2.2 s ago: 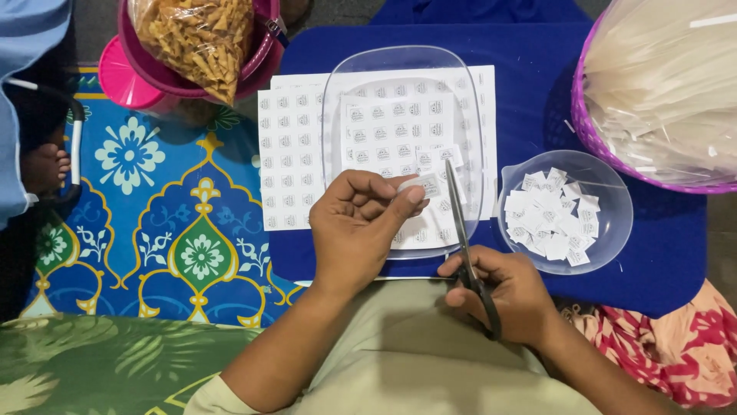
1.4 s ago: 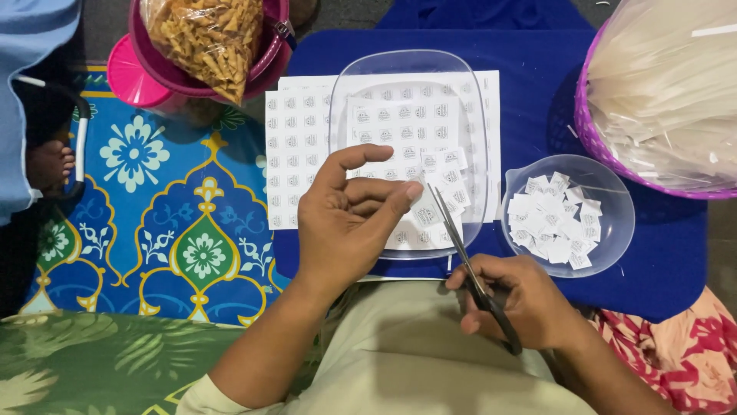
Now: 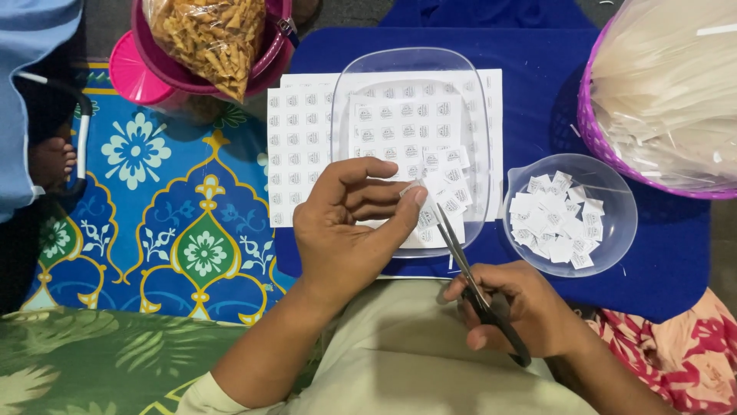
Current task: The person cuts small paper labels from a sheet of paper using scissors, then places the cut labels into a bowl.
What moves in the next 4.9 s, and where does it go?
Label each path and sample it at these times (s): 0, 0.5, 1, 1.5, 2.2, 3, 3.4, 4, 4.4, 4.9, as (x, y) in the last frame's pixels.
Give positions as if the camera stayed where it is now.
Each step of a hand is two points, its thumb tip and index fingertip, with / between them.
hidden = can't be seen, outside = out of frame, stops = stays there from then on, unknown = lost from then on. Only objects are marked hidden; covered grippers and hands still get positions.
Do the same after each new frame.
black-handled scissors: (471, 284) (471, 281) (470, 280) (472, 277) (472, 276) (492, 264) (526, 292) (522, 288) (527, 290) (533, 294)
small white paper label: (417, 189) (420, 190) (417, 192) (427, 198) (431, 203) (423, 193) (436, 199) (445, 214) (448, 215) (438, 231)
left hand: (416, 201)/(388, 171) (417, 203)/(391, 170) (412, 204)/(382, 176) (420, 212)/(391, 181) (427, 217)/(396, 188) (412, 206)/(407, 190) (420, 215)/(421, 190) (429, 222)/(430, 193) (432, 222)/(436, 188) (430, 246)/(445, 223)
right hand: (462, 352)/(449, 303) (458, 343)/(452, 305) (456, 341)/(453, 303) (458, 341)/(454, 300) (458, 338)/(454, 298) (478, 321)/(473, 287) (510, 340)/(507, 302) (518, 344)/(513, 309) (525, 345)/(516, 312) (528, 347)/(521, 318)

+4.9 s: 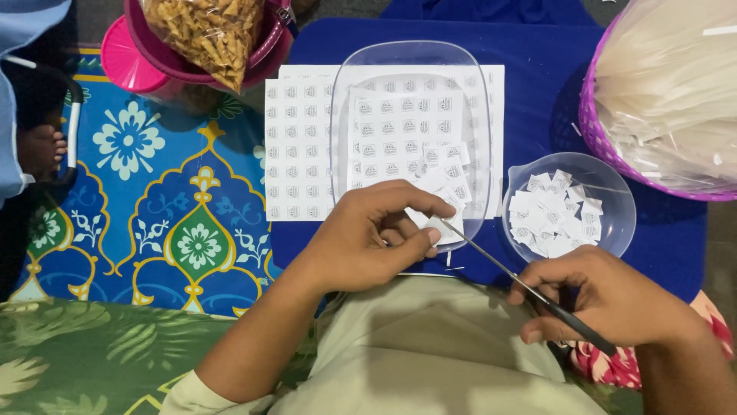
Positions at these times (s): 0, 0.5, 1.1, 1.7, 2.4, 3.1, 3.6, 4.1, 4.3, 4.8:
black-handled scissors: (531, 290) (531, 297) (531, 298) (531, 299) (527, 301) (524, 299) (612, 298) (645, 289) (600, 273) (486, 256)
small white paper label: (438, 225) (437, 231) (437, 241) (439, 238) (438, 239) (443, 242) (509, 234) (570, 205) (524, 192) (443, 179)
left hand: (429, 240)/(445, 217) (428, 244)/(446, 222) (424, 252)/(442, 241) (427, 249)/(454, 216) (430, 250)/(458, 212) (434, 252)/(462, 213) (499, 243)/(531, 203) (565, 217)/(567, 196) (510, 202)/(515, 182) (430, 191)/(424, 181)
right hand: (525, 343)/(519, 314) (527, 349)/(521, 321) (526, 351)/(525, 324) (530, 357)/(522, 323) (529, 360)/(519, 326) (527, 356)/(517, 323) (601, 358)/(586, 318) (625, 346)/(613, 308) (577, 328)/(576, 294) (461, 300)/(465, 270)

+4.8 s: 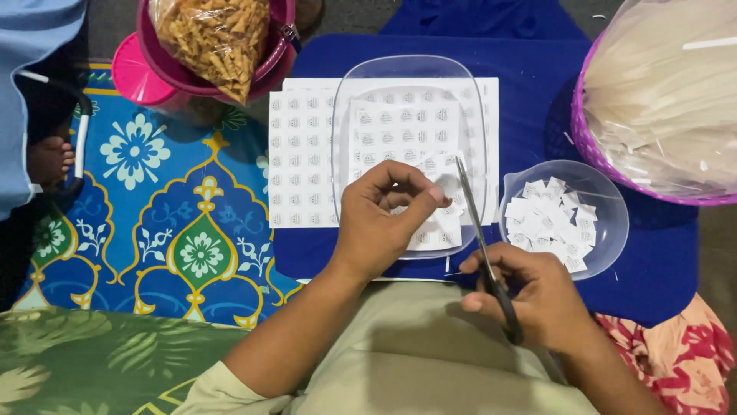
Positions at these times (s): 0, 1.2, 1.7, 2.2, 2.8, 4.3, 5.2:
black-handled scissors: (487, 263) (448, 263) (448, 261) (448, 264) (467, 265) (502, 276) (480, 284)
small white paper label: (444, 188) (430, 184) (425, 181) (427, 182) (436, 183) hidden hidden
white paper label strip: hidden hidden hidden hidden hidden (419, 186) (439, 202)
left hand: (432, 199)/(426, 190) (428, 204)/(426, 201) (424, 203)/(422, 200) (427, 204)/(423, 198) (438, 205)/(437, 201) (402, 192)/(400, 192) (426, 202)/(403, 188)
right hand: (463, 306)/(467, 277) (422, 298)/(429, 283) (423, 298)/(429, 283) (421, 300)/(428, 285) (435, 297)/(444, 275) (466, 295)/(471, 276) (457, 328)/(456, 297)

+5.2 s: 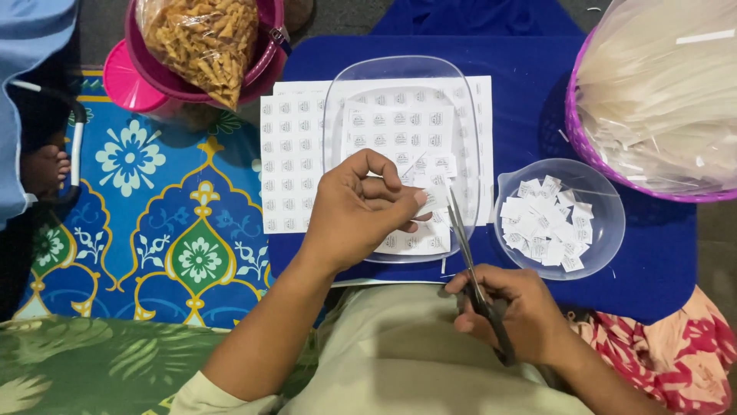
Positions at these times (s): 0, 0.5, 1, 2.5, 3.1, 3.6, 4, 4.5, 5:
black-handled scissors: (473, 282) (470, 279) (468, 281) (445, 275) (449, 267) (449, 273) (451, 271) (454, 265) (448, 265)
white paper label strip: (431, 202) (430, 208) (427, 209) (419, 186) (424, 185) (417, 187) (422, 193) (429, 195) (417, 193)
left hand: (418, 202)/(395, 189) (416, 211)/(401, 191) (410, 213)/(395, 190) (406, 169)/(423, 144) (411, 175)/(421, 152) (414, 195)/(415, 204) (424, 200)/(421, 212) (429, 204)/(425, 218) (420, 199)/(419, 212)
right hand: (451, 328)/(450, 296) (452, 327)/(450, 299) (450, 334)/(448, 303) (420, 325)/(422, 292) (424, 318)/(429, 291) (425, 323)/(429, 294) (425, 322)/(431, 294) (426, 318)/(435, 291) (427, 306)/(431, 291)

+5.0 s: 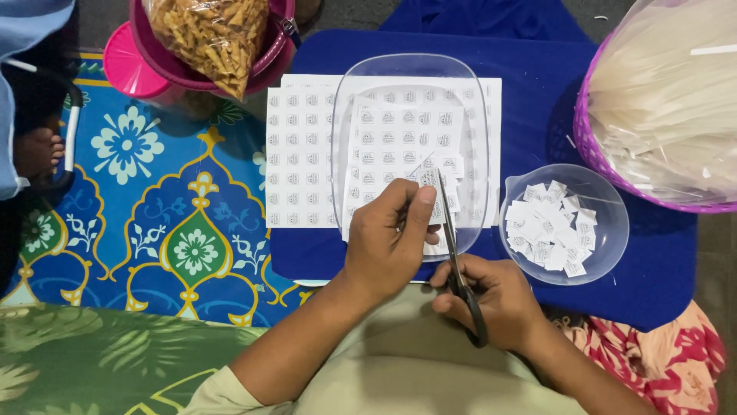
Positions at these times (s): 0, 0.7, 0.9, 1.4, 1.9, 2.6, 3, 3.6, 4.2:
black-handled scissors: (455, 265) (460, 262) (465, 263) (457, 264) (456, 259) (448, 268) (469, 273) (539, 294) (558, 309)
white paper label strip: (428, 191) (409, 177) (405, 177) (425, 177) (423, 177) (413, 173) (463, 187) (551, 208) (554, 235)
left hand: (432, 198)/(430, 211) (415, 194)/(418, 180) (411, 189)/(405, 181) (415, 190)/(415, 196) (413, 191)/(414, 196) (404, 189)/(398, 201) (456, 199)/(457, 208) (556, 217)/(547, 224) (549, 234)/(549, 236)
right hand: (433, 306)/(437, 291) (440, 300)/(441, 289) (445, 303)/(440, 286) (435, 305)/(432, 282) (432, 299)/(435, 284) (426, 311)/(431, 290) (441, 313)/(449, 294) (506, 324)/(509, 315) (532, 342)/(534, 332)

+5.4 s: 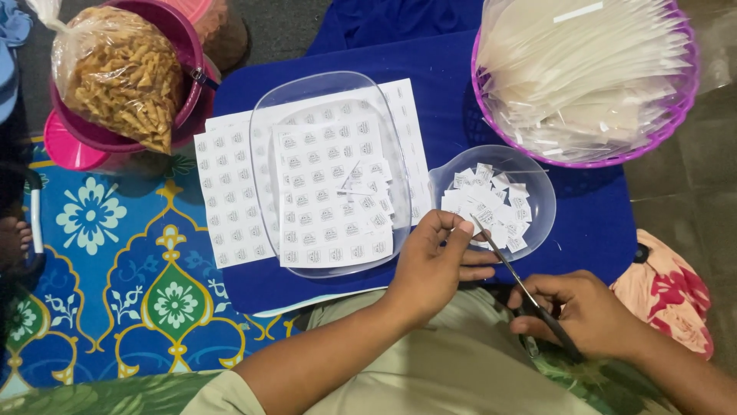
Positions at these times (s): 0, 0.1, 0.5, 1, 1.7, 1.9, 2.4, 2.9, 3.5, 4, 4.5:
black-handled scissors: (524, 292) (524, 289) (533, 283) (536, 286) (458, 285) (442, 285) (440, 287) (528, 244) (457, 307) (461, 292) (459, 291)
white paper label strip: (479, 234) (478, 234) (476, 229) (475, 225) (383, 229) (364, 234) (360, 237) hidden hidden hidden hidden
left hand: (468, 228)/(470, 230) (468, 229)/(471, 229) (469, 232)/(472, 231) (468, 227)/(469, 228) (379, 234)/(383, 232) (362, 237)/(365, 235) (359, 243)/(363, 239) (472, 219)/(471, 204) (322, 185)/(319, 159) (360, 221)/(382, 210) (364, 217)/(368, 190)
right hand: (513, 332)/(515, 314) (515, 330)/(518, 314) (528, 325)/(525, 311) (531, 336)/(525, 313) (449, 334)/(453, 307) (435, 334)/(442, 309) (429, 327)/(439, 309) (486, 277)/(496, 251) (426, 313)/(434, 300) (429, 305)/(432, 288) (425, 303)/(431, 287)

